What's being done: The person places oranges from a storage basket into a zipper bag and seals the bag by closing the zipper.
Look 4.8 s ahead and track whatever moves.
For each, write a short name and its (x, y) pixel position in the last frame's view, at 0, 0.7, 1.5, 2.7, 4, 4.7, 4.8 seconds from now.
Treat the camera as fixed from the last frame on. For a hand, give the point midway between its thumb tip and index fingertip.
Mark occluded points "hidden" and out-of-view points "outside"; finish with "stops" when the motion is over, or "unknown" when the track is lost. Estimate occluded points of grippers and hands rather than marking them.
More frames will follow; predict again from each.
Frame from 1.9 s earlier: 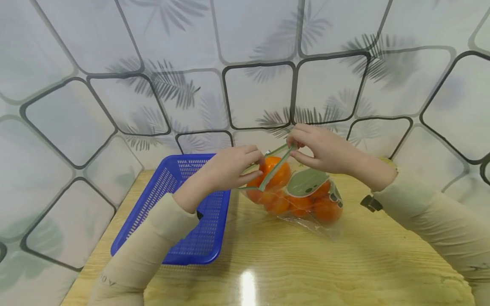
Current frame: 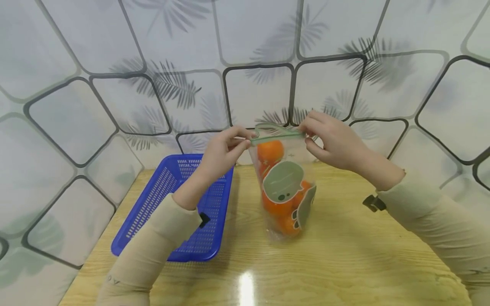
clear zipper bag of oranges with green cartoon print: (284, 184) (274, 186) (267, 182) (275, 182) (276, 187) stops
left hand: (251, 142) (247, 142) (227, 133) (220, 136) (223, 143) (233, 136) (239, 134)
right hand: (304, 137) (305, 142) (310, 143) (315, 138) (326, 150) (321, 151) (322, 151)

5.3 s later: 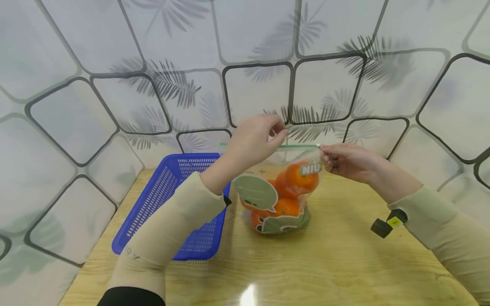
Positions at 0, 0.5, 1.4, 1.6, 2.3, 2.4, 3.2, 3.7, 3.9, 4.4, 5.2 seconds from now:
left hand: (285, 134) (305, 138) (322, 143) (322, 148) (318, 146) (315, 145) (290, 145) (275, 144) (267, 144) (248, 146) (223, 150)

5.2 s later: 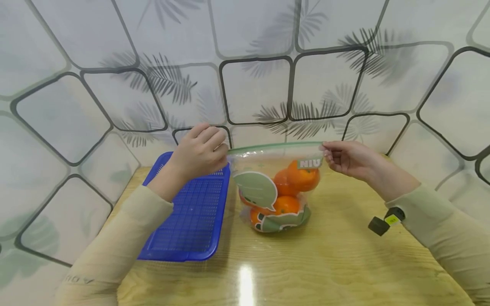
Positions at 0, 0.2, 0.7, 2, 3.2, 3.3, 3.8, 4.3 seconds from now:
clear zipper bag of oranges with green cartoon print: (275, 187) (275, 186) (274, 184) (275, 185) (275, 209) stops
left hand: (222, 149) (220, 149) (221, 144) (245, 161) (232, 179) (231, 179) (269, 217) (266, 216)
right hand: (322, 145) (320, 144) (317, 145) (307, 156) (298, 172) (298, 174) (301, 179) (289, 193)

